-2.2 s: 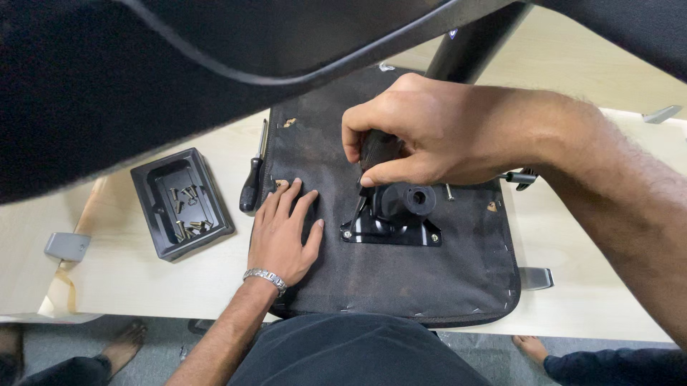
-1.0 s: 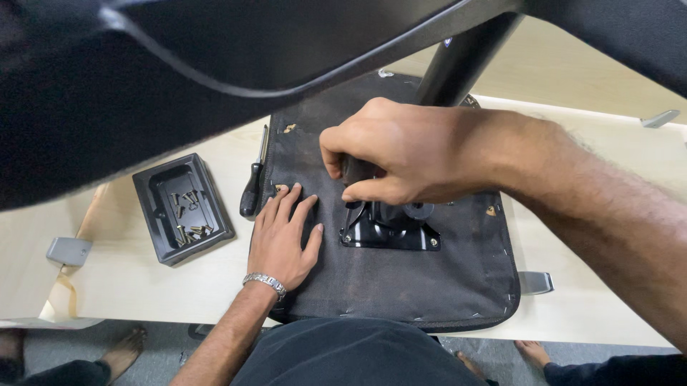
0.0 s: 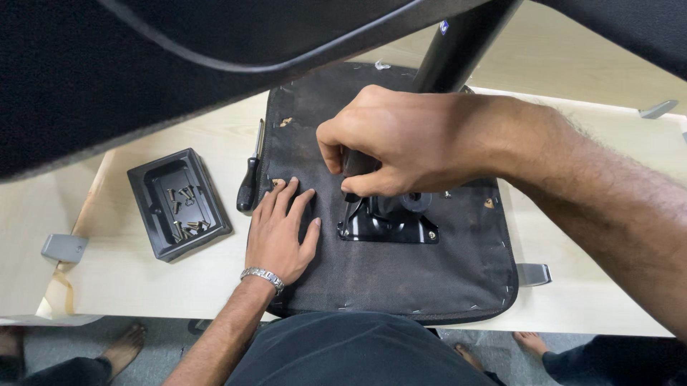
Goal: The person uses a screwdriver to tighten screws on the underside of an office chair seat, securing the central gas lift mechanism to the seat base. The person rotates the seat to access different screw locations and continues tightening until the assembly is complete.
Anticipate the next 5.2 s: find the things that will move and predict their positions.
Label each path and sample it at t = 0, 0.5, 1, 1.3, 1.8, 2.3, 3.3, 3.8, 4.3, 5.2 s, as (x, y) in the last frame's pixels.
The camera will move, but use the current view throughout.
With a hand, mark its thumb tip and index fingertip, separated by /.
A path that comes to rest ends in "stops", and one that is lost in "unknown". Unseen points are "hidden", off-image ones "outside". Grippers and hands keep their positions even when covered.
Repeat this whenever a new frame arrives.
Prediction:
long black-handled screwdriver: (355, 175) (358, 175) (358, 176) (358, 175) (347, 204) (348, 180) (354, 200) (353, 162) (352, 197) (354, 164)
right hand: (349, 186)/(347, 164) (349, 187)/(345, 164) (357, 190)/(359, 168) (350, 191)/(344, 168) (312, 177)/(349, 148) (342, 177)/(345, 137) (345, 189)/(387, 149) (337, 185)/(347, 138) (337, 165)/(375, 144) (333, 173)/(354, 138)

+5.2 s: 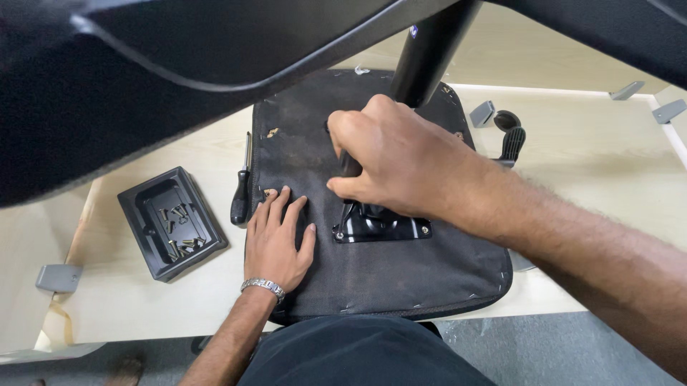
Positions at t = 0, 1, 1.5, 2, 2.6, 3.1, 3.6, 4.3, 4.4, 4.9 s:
long black-handled screwdriver: (349, 174) (358, 181) (341, 209) (343, 184) (336, 212) (336, 178) (347, 193) (345, 191) (347, 193) (351, 187)
right hand: (328, 184)/(347, 149) (350, 194)/(356, 162) (319, 181)/(348, 152) (342, 202)/(333, 178) (309, 186)/(338, 156) (330, 191)/(342, 163) (330, 178)/(352, 152) (322, 191)/(353, 153) (328, 188)/(359, 151) (336, 182)/(354, 150)

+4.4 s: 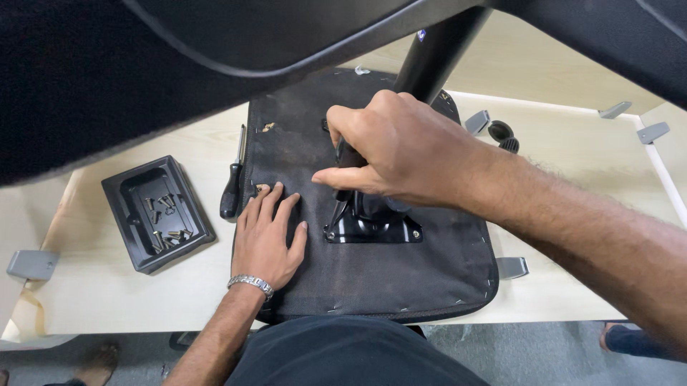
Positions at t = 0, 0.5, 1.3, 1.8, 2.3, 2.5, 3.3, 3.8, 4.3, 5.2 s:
long black-handled screwdriver: (345, 190) (349, 184) (339, 184) (326, 185) (326, 182) (332, 187) (324, 183) (339, 176) (355, 165) (483, 210)
right hand: (326, 185)/(358, 149) (335, 178)/(353, 147) (322, 183)/(326, 145) (309, 185)/(314, 145) (294, 169)/(323, 127) (300, 160)/(342, 141) (293, 171)/(317, 139) (291, 157)/(350, 151) (321, 155)/(371, 152) (537, 231)/(514, 229)

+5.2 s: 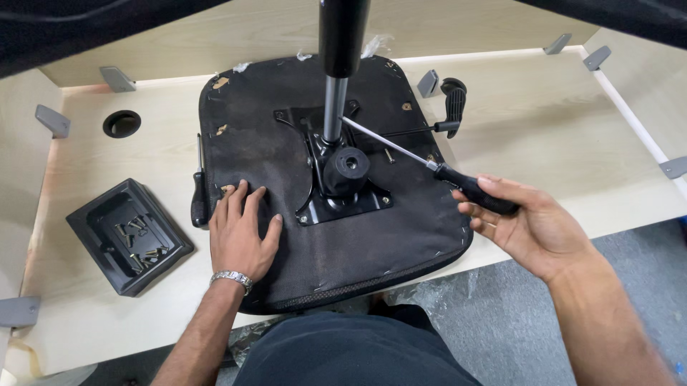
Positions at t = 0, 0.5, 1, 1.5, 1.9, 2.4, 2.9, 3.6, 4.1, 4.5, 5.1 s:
long black-handled screwdriver: (440, 170) (458, 173) (406, 151) (417, 148) (425, 146) (428, 147) (426, 149) (420, 150) (437, 148) stops
silver screw: (389, 155) (389, 155) (393, 160) (398, 163) (404, 164) (403, 163) (401, 166) (400, 169) (414, 156) (411, 159) (408, 161)
left hand: (278, 219)/(260, 189) (319, 237)/(288, 192) (323, 250)/(292, 191) (374, 204)/(319, 149) (373, 178)/(342, 153) (367, 185)/(345, 160) (364, 193)/(339, 150) (362, 185)/(313, 133) (317, 136)/(274, 113) (340, 113)/(293, 103) (334, 130)/(307, 137)
right hand: (491, 181)/(473, 184) (431, 188)/(436, 184) (391, 168)/(399, 162) (403, 163)/(405, 171) (409, 165)/(408, 168) (409, 164)/(409, 170) (409, 165)/(409, 172) (408, 168)/(406, 175) (421, 163)/(416, 165) (418, 165)/(413, 166) (418, 166)/(411, 168)

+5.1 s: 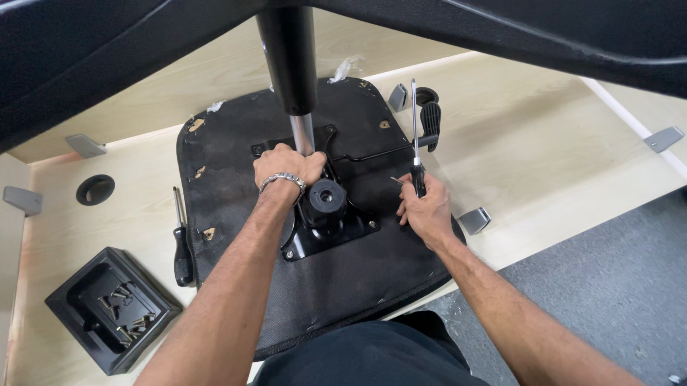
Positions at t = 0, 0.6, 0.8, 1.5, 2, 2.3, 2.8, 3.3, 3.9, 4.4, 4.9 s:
long black-handled screwdriver: (416, 162) (416, 163) (414, 165) (368, 115) (353, 111) (352, 121) (363, 115) (379, 128) (379, 142) (384, 152) (387, 149)
short black-handled screwdriver: (180, 236) (180, 236) (180, 236) (180, 236) (180, 236) (180, 236) (180, 236) (180, 236) (180, 236) (176, 232) (165, 248)
black office chair seat with base: (313, 209) (316, 209) (322, 210) (323, 205) (323, 205) (323, 205) (323, 205) (326, 209) (323, 206) stops
black plastic tray of screws: (113, 310) (113, 310) (113, 310) (113, 310) (113, 310) (113, 310) (113, 310) (113, 310) (113, 310) (113, 310) (92, 321)
silver screw: (395, 179) (397, 184) (395, 192) (342, 150) hidden hidden hidden (332, 151) stops
left hand: (316, 159)/(292, 169) (325, 158)/(289, 162) (308, 176)/(295, 186) (308, 243)/(284, 205) (307, 233)/(289, 196) unknown
right hand: (406, 182)/(399, 185) (406, 184)/(401, 186) (401, 189)/(400, 188) (357, 138)/(356, 141) (341, 124)/(342, 128) (340, 131)/(345, 136) (355, 125)/(373, 123) (376, 142)/(391, 135) (372, 161)/(390, 152) (377, 171)/(399, 171) (379, 167)/(403, 167)

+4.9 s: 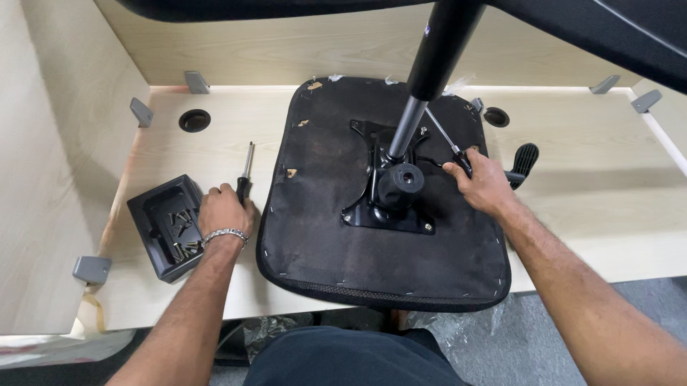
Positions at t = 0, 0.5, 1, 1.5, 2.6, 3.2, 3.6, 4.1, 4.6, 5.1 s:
long black-handled screwdriver: (456, 151) (453, 153) (457, 157) (454, 159) (450, 174) (467, 225) (435, 181) (413, 177) (414, 176) (466, 165)
short black-handled screwdriver: (243, 184) (214, 194) (230, 189) stops
black plastic tray of screws: (173, 227) (159, 244) (183, 230) stops
left hand: (248, 201)/(228, 199) (233, 205)/(207, 197) (284, 232)/(248, 252) (294, 236)/(259, 242) (276, 167)/(252, 160) (353, 247)/(301, 184) (325, 221)/(300, 152) (301, 196)/(298, 130) (300, 196)/(288, 142) (318, 199)/(296, 162)
right hand: (444, 166)/(465, 172) (444, 167)/(465, 170) (447, 171)/(469, 178) (443, 173)/(468, 180) (438, 181)/(456, 202) (438, 197)/(442, 210) (418, 188)/(424, 203) (393, 181)/(395, 200) (401, 181)/(398, 202) (476, 186)/(477, 170)

